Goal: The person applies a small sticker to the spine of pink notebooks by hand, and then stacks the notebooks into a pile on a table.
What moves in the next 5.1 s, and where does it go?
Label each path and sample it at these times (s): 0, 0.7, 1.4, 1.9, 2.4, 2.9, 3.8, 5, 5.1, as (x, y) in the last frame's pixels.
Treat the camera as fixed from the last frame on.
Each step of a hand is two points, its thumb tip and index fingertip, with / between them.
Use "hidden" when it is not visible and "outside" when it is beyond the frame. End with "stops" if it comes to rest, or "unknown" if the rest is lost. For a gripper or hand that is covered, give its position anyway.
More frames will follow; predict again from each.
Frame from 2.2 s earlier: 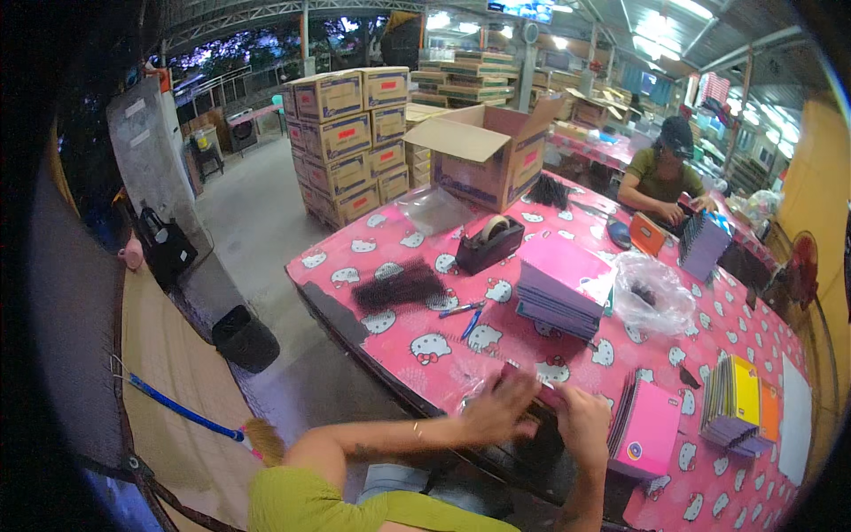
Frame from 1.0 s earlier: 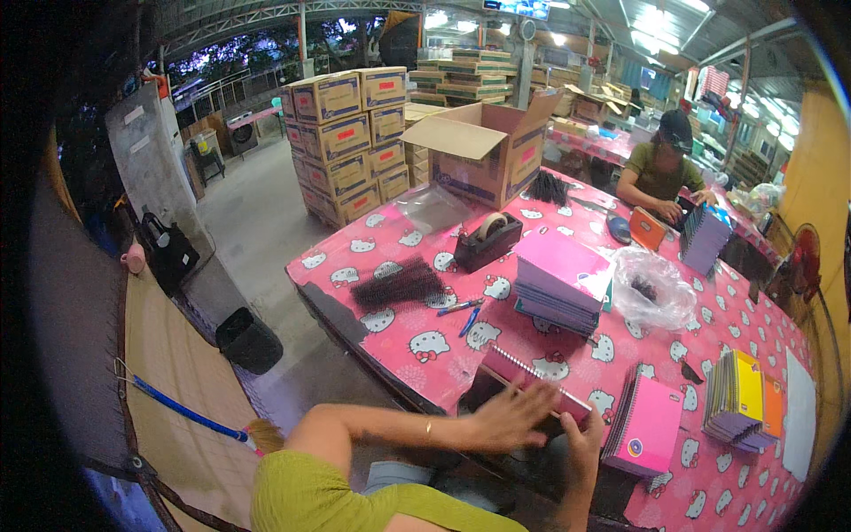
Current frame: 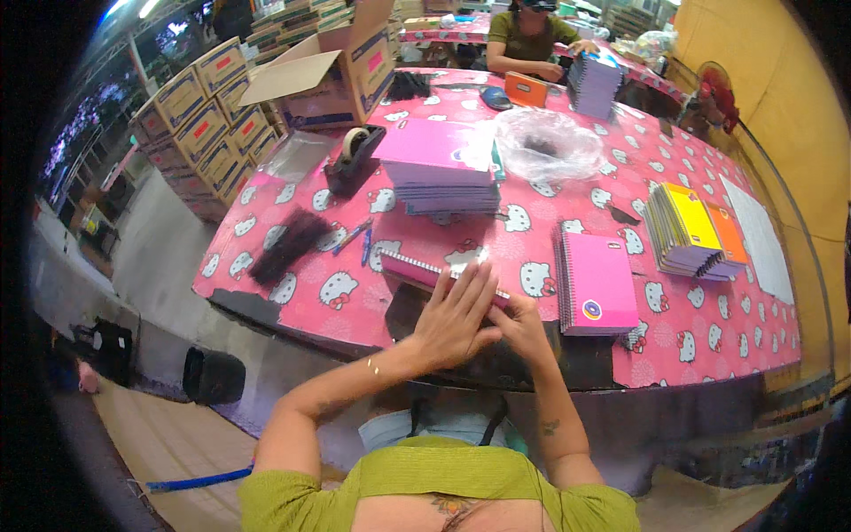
pink spiral notebook: (443, 283) (457, 282) (659, 237) (613, 282) (601, 280) stops
pink spiral notebook: (436, 144) (436, 144) (436, 144) (436, 144) (433, 140) (493, 260) (528, 252) (480, 272) (469, 277)
black spiral binding coil: (441, 273) (441, 274) (529, 279) (568, 281) stops
left hand: (499, 339)/(487, 280) (487, 295)/(487, 287) (572, 242)/(582, 174) (579, 258)/(582, 216) (424, 165)/(433, 154) (491, 249)/(512, 230) (491, 228)/(497, 204) (465, 275)/(483, 250) (459, 283)/(473, 253)
right hand: (485, 310)/(481, 290) (505, 299)/(505, 295) (609, 275)/(626, 241) (622, 290)/(641, 267) (566, 309)/(583, 279) (523, 299)/(530, 280) (573, 272)/(587, 255) (503, 307)/(516, 279) (495, 309)/(514, 276)

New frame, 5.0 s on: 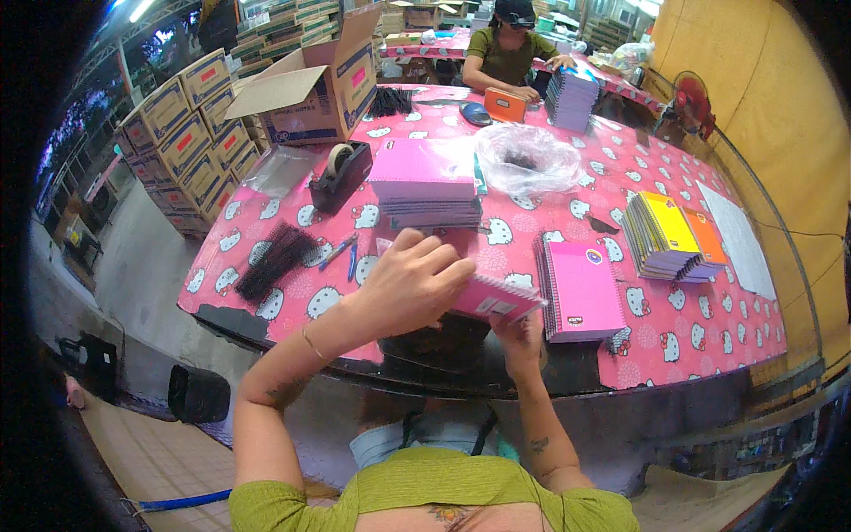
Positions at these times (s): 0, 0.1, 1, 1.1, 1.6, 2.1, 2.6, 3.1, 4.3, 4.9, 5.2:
pink spiral notebook: (465, 286) (454, 291) (456, 300) (444, 299) (457, 295) (459, 297) (460, 297) (455, 295) (444, 301) stops
black spiral binding coil: hidden hidden hidden hidden (338, 288) (345, 295) hidden hidden (380, 291) (376, 286) (374, 284)
left hand: (452, 289)/(469, 265) (446, 297)/(459, 267) (311, 261)/(303, 253) (303, 262)/(297, 257) (363, 291)/(363, 276) (386, 299)/(385, 287) (392, 294)/(390, 276) (406, 296)/(398, 277) (420, 316)/(389, 303) (406, 299)/(398, 284) (401, 291)/(400, 275)
right hand: (488, 319)/(500, 292) (481, 322)/(498, 289) (486, 306)/(516, 267) (456, 306)/(484, 261) (400, 292)/(399, 283) (399, 292)/(408, 286) (410, 306)/(411, 288) (437, 299)/(436, 291) (452, 302)/(449, 293) stops

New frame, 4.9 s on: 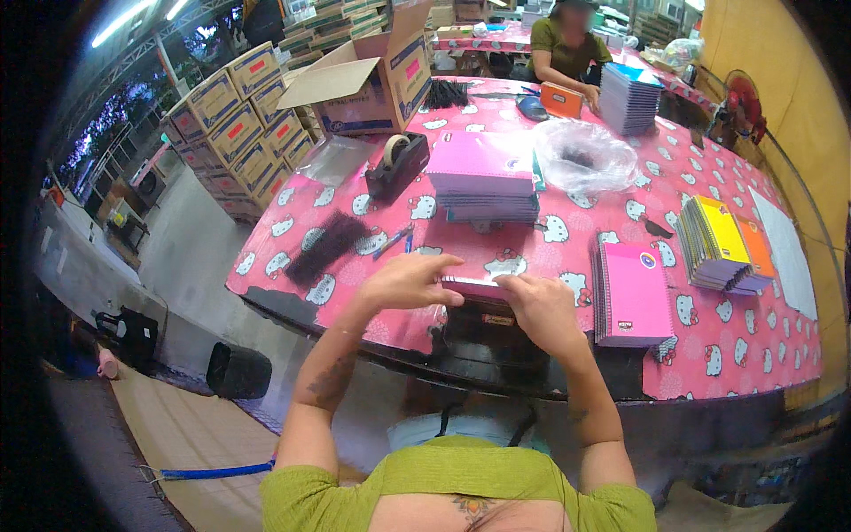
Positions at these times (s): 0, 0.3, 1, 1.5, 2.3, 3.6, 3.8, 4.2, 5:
pink spiral notebook: (500, 290) (502, 291) (503, 294) (520, 296) (485, 294) (481, 288) (480, 289) (661, 264) (635, 292)
black spiral binding coil: (432, 277) (430, 275) (462, 282) (484, 287) (470, 285) (479, 285) (478, 286) (619, 257) (606, 290)
left hand: (462, 292)/(454, 276) (457, 284)/(457, 267) (490, 301)/(462, 244) (502, 325)/(489, 271) (512, 299)/(501, 241) (520, 306)/(526, 296) (500, 306)/(516, 293) (618, 302)/(637, 291) (478, 180)/(489, 163)
right hand: (508, 293)/(505, 284) (508, 294)/(504, 284) (508, 293)/(506, 283) (533, 310)/(545, 274) (515, 312)/(512, 295) (536, 299)/(540, 296) (538, 300)/(541, 294) (654, 339)/(673, 309) (691, 338)/(695, 327)

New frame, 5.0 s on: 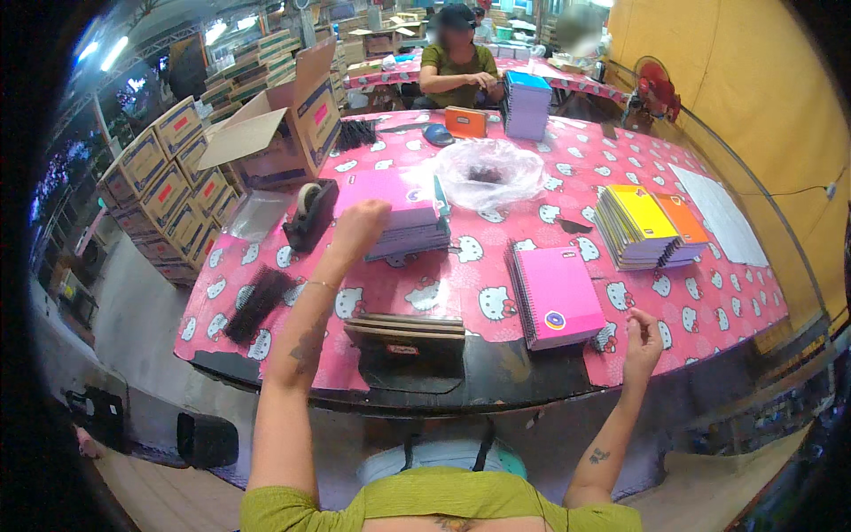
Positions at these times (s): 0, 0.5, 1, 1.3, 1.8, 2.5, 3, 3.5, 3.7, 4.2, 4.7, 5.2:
pink spiral notebook: (386, 192) (440, 295) (419, 325) (425, 318) (419, 323) (425, 320) (427, 319) (426, 319) (421, 321) (421, 320) (418, 319) (413, 324)
black spiral binding coil: hidden hidden hidden hidden hidden (326, 324) (335, 322) (344, 321) hidden hidden hidden (383, 316)
left hand: (385, 217)/(393, 199) (432, 285)/(444, 262) (411, 333)/(418, 305) (352, 321)/(350, 302) (323, 306)/(317, 281) (358, 325)/(354, 312) (371, 322)/(369, 310) (405, 358)/(373, 320) (406, 351)/(373, 312) (417, 332)/(385, 284) (422, 329)/(393, 282) (430, 330)/(399, 283)
right hand: (628, 322)/(629, 310) (476, 325)/(488, 306) (448, 346)/(460, 314) (457, 336)/(468, 304) (406, 324)/(403, 300) (380, 322)/(386, 317) (385, 323)/(385, 310) (404, 319)/(401, 310) (414, 322)/(407, 311) (429, 321)/(419, 309) (424, 326)/(420, 297) (441, 327)/(442, 315)

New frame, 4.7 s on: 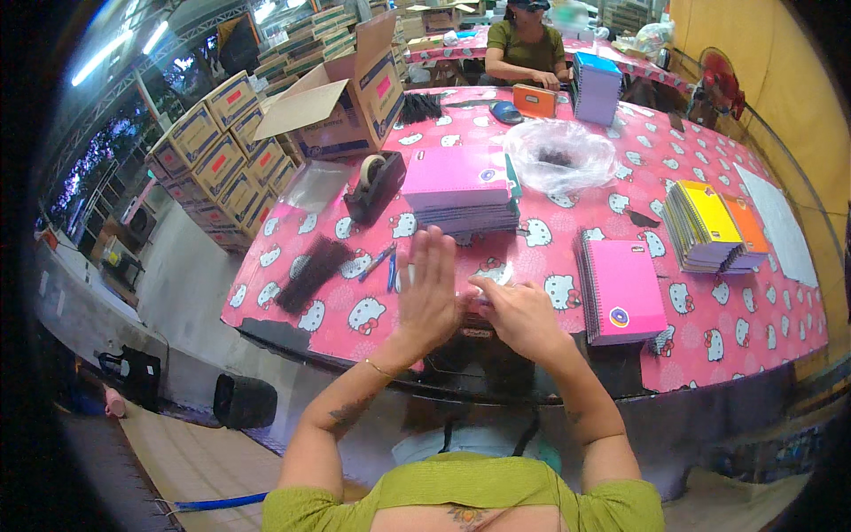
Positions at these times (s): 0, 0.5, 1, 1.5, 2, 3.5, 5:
pink spiral notebook: (479, 303) (473, 308) (460, 309) (451, 308) (451, 305) (633, 279) (625, 282)
pink spiral notebook: (456, 170) (456, 170) (456, 170) (456, 170) (456, 170) (456, 170) (472, 291)
black spiral binding coil: hidden (441, 298) (430, 298) (439, 296) (446, 298) (592, 277) (594, 283)
left hand: (481, 313)/(454, 263) (489, 315)/(461, 264) (501, 350)/(479, 295) (511, 351)/(486, 294) (510, 342)/(491, 289) (612, 275)/(605, 237) (474, 294)/(495, 272)
right hand: (484, 311)/(482, 280) (501, 312)/(503, 300) (490, 317)/(493, 306) (492, 322)/(485, 308) (490, 325)/(485, 307) (656, 291)/(665, 268) (501, 323)/(516, 298)

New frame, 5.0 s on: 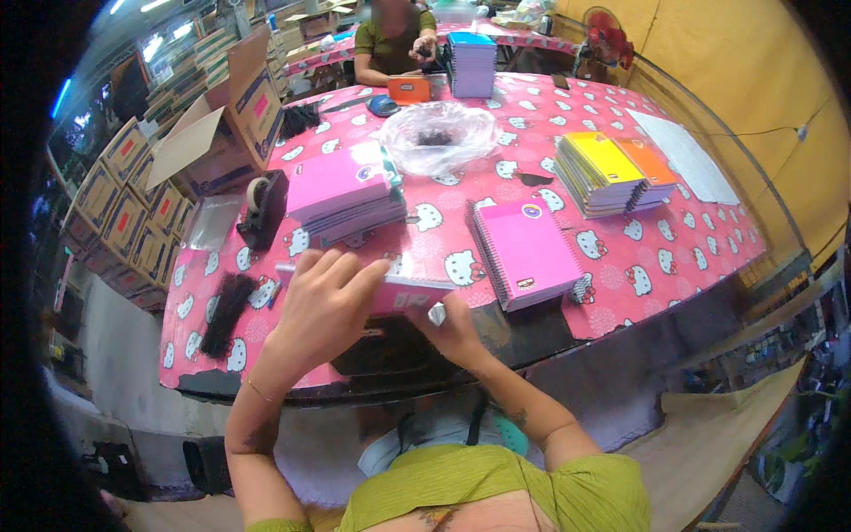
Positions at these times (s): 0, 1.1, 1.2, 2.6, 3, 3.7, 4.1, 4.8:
pink spiral notebook: (370, 290) (358, 304) (358, 304) (373, 304) stops
black spiral binding coil: hidden hidden hidden (272, 332) (279, 333) (286, 327) (296, 324) (315, 320)
left hand: (367, 293)/(380, 265) (222, 305)/(214, 297) (217, 309)/(208, 298) (301, 326)/(298, 316) (308, 326)/(303, 313) (321, 322)/(316, 311) (349, 331)/(314, 298) (369, 330)/(326, 290)
right hand: (409, 314)/(417, 286) (537, 263)/(537, 254) (535, 262)/(534, 253) (328, 319)/(326, 312) (329, 322)/(325, 315) (331, 322)/(326, 309) (352, 312)/(349, 305) (376, 307)/(364, 297)

